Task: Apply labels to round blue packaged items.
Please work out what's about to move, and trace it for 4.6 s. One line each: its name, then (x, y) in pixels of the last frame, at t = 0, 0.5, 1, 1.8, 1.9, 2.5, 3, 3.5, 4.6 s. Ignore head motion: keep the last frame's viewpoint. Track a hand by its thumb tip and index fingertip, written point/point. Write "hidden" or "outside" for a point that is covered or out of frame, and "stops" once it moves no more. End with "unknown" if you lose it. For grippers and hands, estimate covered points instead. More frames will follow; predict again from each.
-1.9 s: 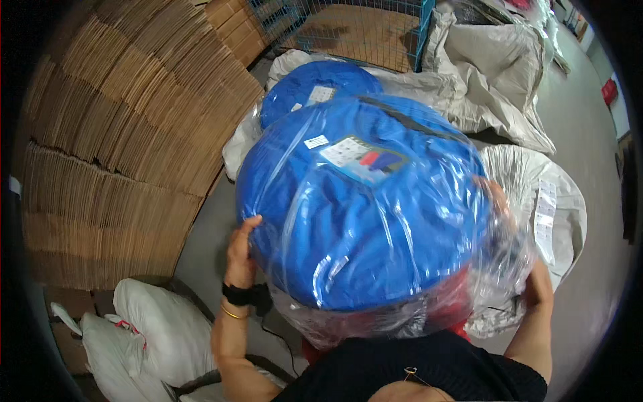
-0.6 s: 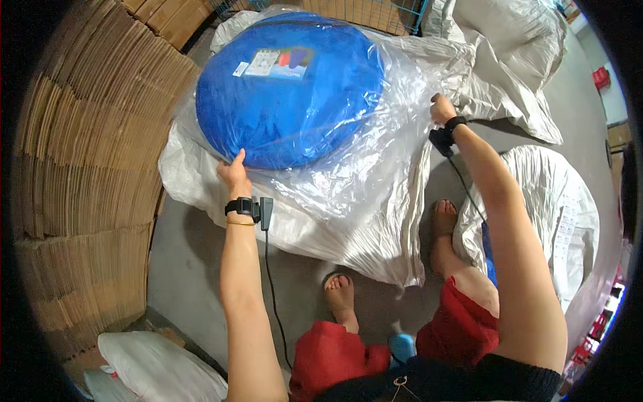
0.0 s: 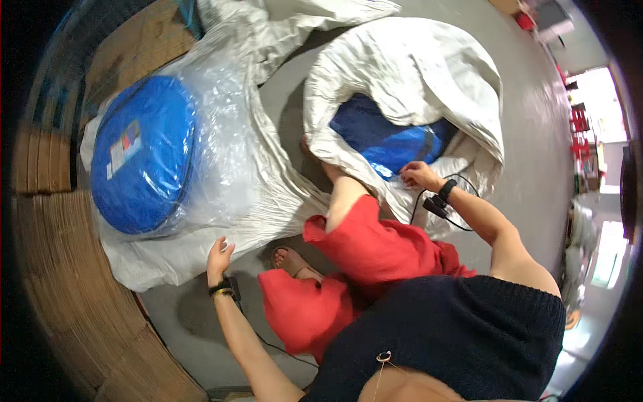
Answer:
round blue package in clear plastic: (390, 136) (373, 141) (377, 146) (385, 146) (387, 142) (398, 146) (398, 150) (399, 153) (410, 127)
white woven sack: (412, 85) (412, 85) (412, 85) (412, 85) (412, 85) (430, 109) (431, 110) (430, 106) (444, 92)
left hand: (234, 249)/(225, 240) (245, 314)/(232, 302) (250, 332)/(236, 322) (287, 315)/(267, 296) (308, 307)/(289, 283) (380, 148)/(372, 152) (367, 137)/(347, 138) (363, 125)/(354, 130) (420, 112)/(417, 111)
right hand: (404, 169)/(401, 170) (406, 161)/(406, 170) (409, 169)/(399, 178) (438, 164)/(416, 169) (444, 162)/(421, 165) (473, 162)/(459, 159) (475, 163)/(460, 162) (475, 166)/(458, 164) (424, 189)/(424, 177)

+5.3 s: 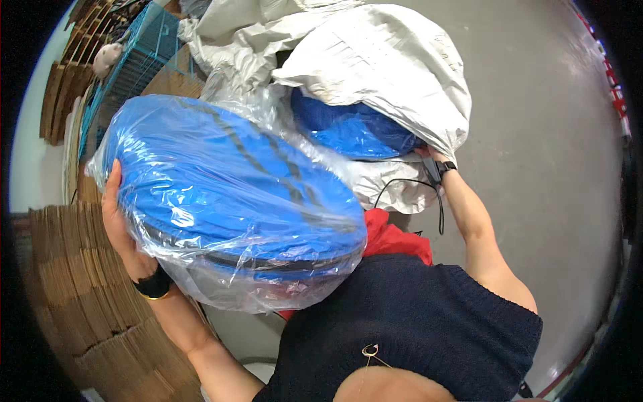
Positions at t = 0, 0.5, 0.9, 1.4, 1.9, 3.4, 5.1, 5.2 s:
round blue package in clear plastic: (236, 189) (229, 234) (163, 190) (121, 192) (101, 290) (128, 228) (144, 193) (146, 200)
white woven sack: (387, 85) (388, 72) stops
left hand: (118, 161)/(137, 152) (112, 282)/(113, 264) (153, 339)/(151, 313) (120, 311)/(99, 301) unknown
right hand: (423, 135)/(422, 135) (327, 161)/(324, 171) (302, 89)/(297, 64) (280, 28)/outside unknown

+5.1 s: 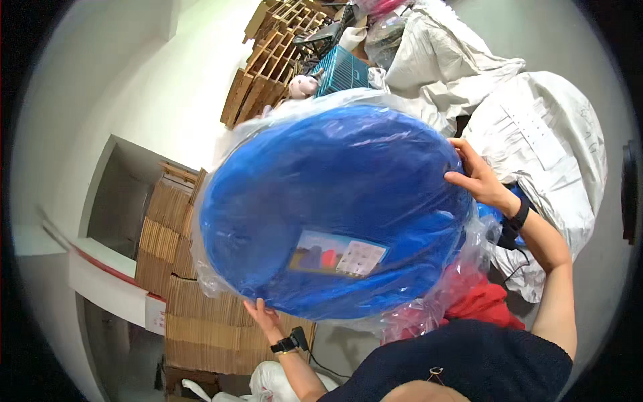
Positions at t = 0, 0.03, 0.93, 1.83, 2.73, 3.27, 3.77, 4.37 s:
round blue package in clear plastic: (336, 211) (335, 216) (344, 238) (335, 266) (384, 220) (393, 231) (422, 255) (401, 239)
sheet of white warning labels: (535, 133) (535, 133) (535, 133) (535, 133) (535, 133) (535, 133) (535, 133) (550, 126)
left hand: (261, 296)/(251, 286) (260, 296)/(251, 286) (262, 303)/(262, 299) (263, 314)/(267, 304) (303, 309)/(284, 252) (333, 283)/(321, 270) (356, 294)/(355, 286) (361, 269)/(348, 240)
right hand: (449, 173)/(444, 141) (450, 178)/(445, 146) (461, 222)/(458, 181) (462, 219)/(468, 218) (465, 173)/(460, 179) (481, 170)/(482, 170) (491, 260)/(498, 228) (558, 142)/(571, 134)

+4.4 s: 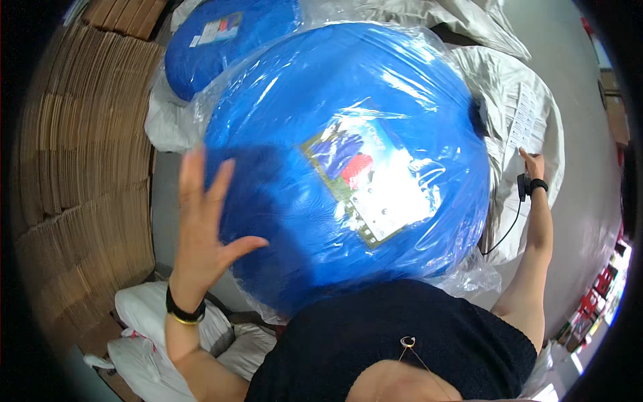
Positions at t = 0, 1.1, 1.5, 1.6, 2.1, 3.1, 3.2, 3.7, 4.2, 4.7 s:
round blue package in clear plastic: (345, 166) (345, 166) (345, 166) (345, 166) (345, 166) (345, 166) (345, 166) (341, 165) (337, 160) (230, 59)
sheet of white warning labels: (523, 131) (338, 196) (293, 179) (283, 195) (261, 219) (304, 246) (312, 229) (526, 142) (516, 158) hidden
small white warning label: hidden hidden (376, 151) (365, 158) (366, 161) (174, 42) stops
left hand: (267, 240)/(233, 166) (313, 189)/(328, 164) (289, 198)/(298, 180) (284, 205)/(292, 188) (274, 228)/(281, 212) (348, 286)/(368, 262) (344, 287)/(365, 261) (230, 222)/(207, 189) (241, 239)/(237, 217) (144, 133)/(158, 124)
right hand: (522, 151)/(532, 156) (382, 191)/(387, 105) (365, 183)/(359, 144) (367, 183)/(362, 149) (351, 147)/(352, 137) (386, 242)/(361, 211) (392, 229)/(370, 187) (538, 152)/(548, 148) (456, 208)/(450, 198) (324, 20)/outside

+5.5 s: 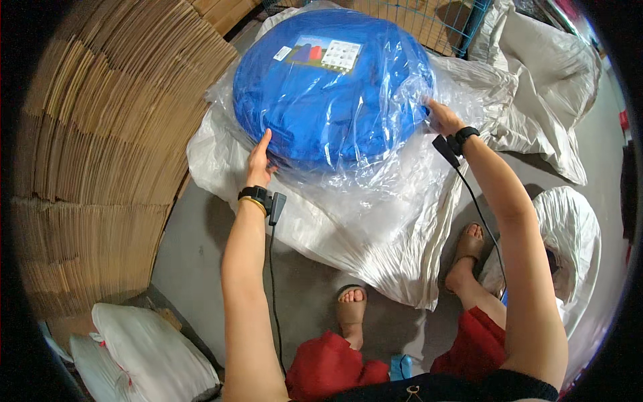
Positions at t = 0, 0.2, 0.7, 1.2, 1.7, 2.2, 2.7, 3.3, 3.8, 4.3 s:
round blue package in clear plastic: (333, 88) (324, 90) (324, 87) (427, 26) (321, 84) (318, 90) (324, 94) (323, 91) (329, 94) (334, 88)
left hand: (268, 130)/(269, 138) (270, 130)/(266, 138) (267, 128)/(264, 128) (486, 86)/(464, 87) (280, 119)/(276, 119) (277, 124)/(271, 138) (269, 141)/(272, 143) (261, 133)/(271, 132) (259, 142)/(270, 146) (246, 141)/(262, 146)
right hand: (422, 95)/(417, 108) (418, 98)/(420, 110) (461, 101)/(459, 107) (459, 119)/(446, 118) (408, 98)/(400, 99) (405, 107)/(413, 121) (392, 132)/(392, 138) (400, 122)/(397, 128) (396, 129)/(397, 146) (384, 135)/(383, 151)

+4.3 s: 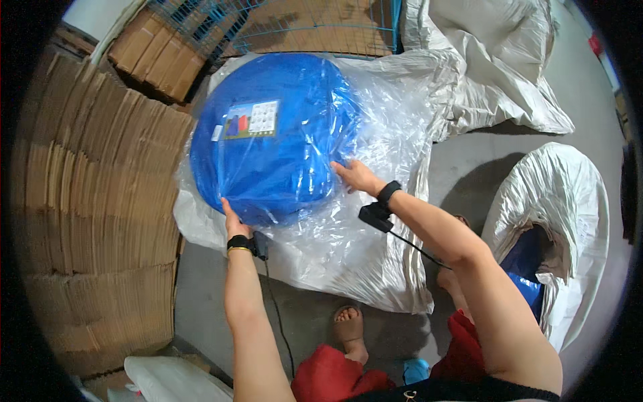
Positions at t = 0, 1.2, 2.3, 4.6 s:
round blue package in clear plastic: (273, 137) (293, 215) (293, 215) hidden
round blue package in clear plastic: (525, 269) (491, 266) (501, 380) hidden
left hand: (220, 200)/(237, 198) outside (474, 363)/(474, 343) unknown
right hand: (331, 165)/(340, 177) (493, 309)/(483, 314) outside unknown

